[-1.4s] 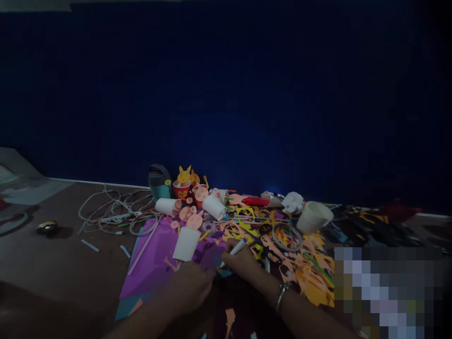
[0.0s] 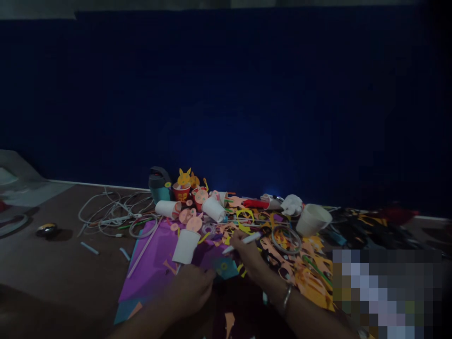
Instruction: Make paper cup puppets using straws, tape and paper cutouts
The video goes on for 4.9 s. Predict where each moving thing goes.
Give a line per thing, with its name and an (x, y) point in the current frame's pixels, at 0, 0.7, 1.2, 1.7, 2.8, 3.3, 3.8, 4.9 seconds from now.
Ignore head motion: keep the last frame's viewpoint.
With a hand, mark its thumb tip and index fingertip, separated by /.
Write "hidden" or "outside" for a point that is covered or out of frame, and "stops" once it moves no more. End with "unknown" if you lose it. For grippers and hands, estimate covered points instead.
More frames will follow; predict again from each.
white marker pen: (242, 243) (258, 220) (257, 224) (258, 229) (234, 234) hidden hidden hidden
white paper cup puppet with pink pig face and yellow straws: (186, 246) (186, 246) (186, 246) (186, 246) (205, 235) (208, 238) (220, 235) (217, 231)
thin roll of clear tape: (285, 240) (285, 240) (285, 240) (285, 240) (285, 240) (285, 240) (285, 240) (275, 221)
left hand: (210, 283)/(211, 284) (218, 242)/(222, 237) (226, 237)/(231, 234) (236, 237)/(236, 239) (210, 233)/(198, 220) (212, 239)/(201, 226) (211, 241)/(200, 220) (249, 228)/(248, 228)
right hand: (230, 241)/(235, 246) (255, 213)/(256, 221) (254, 214)/(258, 227) (252, 217)/(256, 230) (242, 234)/(236, 236) (229, 268)/(225, 261) (238, 238)/(235, 235) (273, 218)/(272, 222)

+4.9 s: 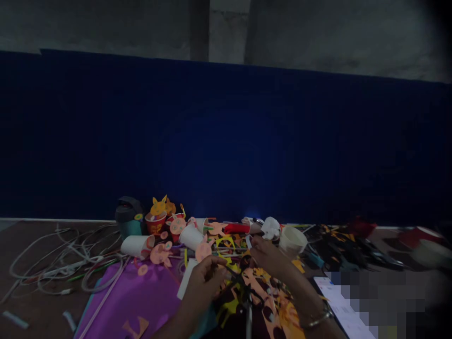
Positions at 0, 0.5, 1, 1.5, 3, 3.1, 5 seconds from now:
thin roll of clear tape: (257, 249) (225, 248) (221, 253) (223, 254) hidden hidden hidden
left hand: (226, 267)/(226, 265) (226, 276)/(227, 249) (221, 264)/(220, 268) (217, 266)/(217, 275) (207, 248)/(217, 248) (204, 248)/(216, 245) (218, 261)/(216, 242)
right hand: (252, 249)/(252, 254) (232, 261)/(223, 243) (225, 266)/(215, 265) (222, 269)/(218, 282) (227, 265)/(222, 267) (223, 266)/(219, 272) (223, 265)/(217, 265)

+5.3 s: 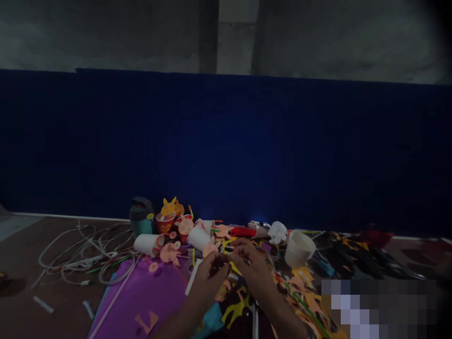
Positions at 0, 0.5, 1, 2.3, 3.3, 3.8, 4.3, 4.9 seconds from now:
white paper cup puppet with pink pig face and yellow straws: (194, 277) (194, 277) (194, 277) (194, 277) (194, 277) (194, 277) (194, 277) (210, 269)
left hand: (229, 262)/(229, 261) (228, 265)/(226, 277) (227, 268)/(230, 279) (225, 263)/(225, 274) (223, 259)/(220, 268) unknown
right hand: (233, 254)/(232, 261) (230, 258)/(230, 264) (230, 259)/(233, 265) (232, 262)/(223, 262) (237, 260)/(231, 250) (230, 261)/(234, 268) (227, 258)/(231, 263) (238, 252)/(238, 251)

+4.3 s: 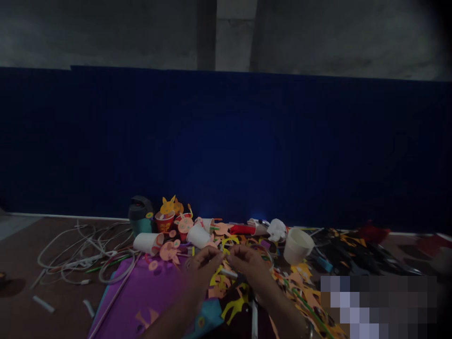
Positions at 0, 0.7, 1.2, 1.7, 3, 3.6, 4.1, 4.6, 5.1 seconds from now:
white paper cup puppet with pink pig face and yellow straws: (196, 267) (209, 267) (220, 262) (221, 263) (221, 263) (222, 264) (222, 260) (225, 266) (224, 262)
right hand: (226, 256)/(230, 261) (237, 250)/(238, 249) (243, 241)/(245, 244) (243, 242)/(244, 245) (243, 241)/(243, 241) (243, 246)/(245, 237) (243, 236)/(242, 244) (244, 241)/(249, 249) (244, 238)/(243, 243)

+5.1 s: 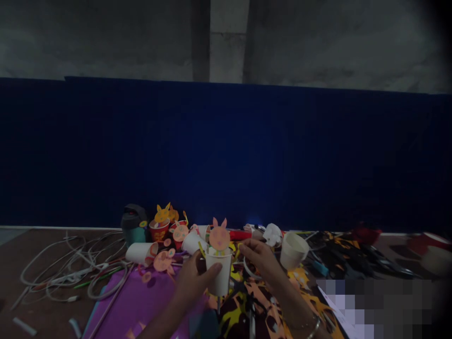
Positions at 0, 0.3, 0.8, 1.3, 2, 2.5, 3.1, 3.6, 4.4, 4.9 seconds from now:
white paper cup puppet with pink pig face and yellow straws: (219, 270) (222, 277) (216, 265) (216, 265) (210, 275) (210, 274) (220, 264) stops
thin roll of clear tape: (255, 266) (255, 266) (255, 266) (255, 266) (255, 266) (255, 266) (255, 266) (254, 263) (231, 258) (232, 255)
left hand: (219, 262)/(217, 253) (222, 268)/(220, 256) (216, 258)/(213, 250) (219, 263)/(213, 254) (216, 269)/(201, 278) (212, 267)/(201, 273) (219, 278)/(226, 266) (219, 264)/(222, 263) (224, 272)/(222, 250) (218, 271)/(222, 261)
right hand: (239, 244)/(238, 250) (240, 248)/(246, 256) (242, 240)/(235, 248) (238, 244)/(233, 248) (206, 336)/outside outside/(204, 334) (224, 268)/(229, 275) (254, 270)/(252, 272) (238, 274)/(238, 274) (233, 275)/(233, 278)

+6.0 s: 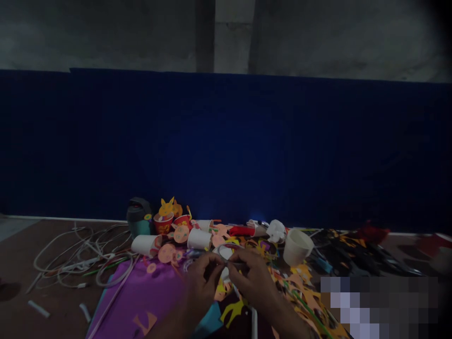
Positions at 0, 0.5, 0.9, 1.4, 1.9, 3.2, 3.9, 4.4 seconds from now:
thin roll of clear tape: (232, 254) (242, 245) (259, 254) (266, 262) stops
left hand: (222, 264)/(223, 268) (213, 254)/(211, 261) (210, 245)/(220, 249) (218, 250)/(225, 248) (214, 247)/(227, 247) (218, 253)/(224, 243) (228, 264)/(228, 264) (220, 258)/(220, 265)
right hand: (232, 265)/(231, 271) (241, 250)/(239, 254) (252, 256)/(250, 257) (239, 249)/(237, 251) (229, 260)/(225, 265) (230, 260)/(226, 248) (229, 253)/(229, 259) (231, 253)/(227, 251)

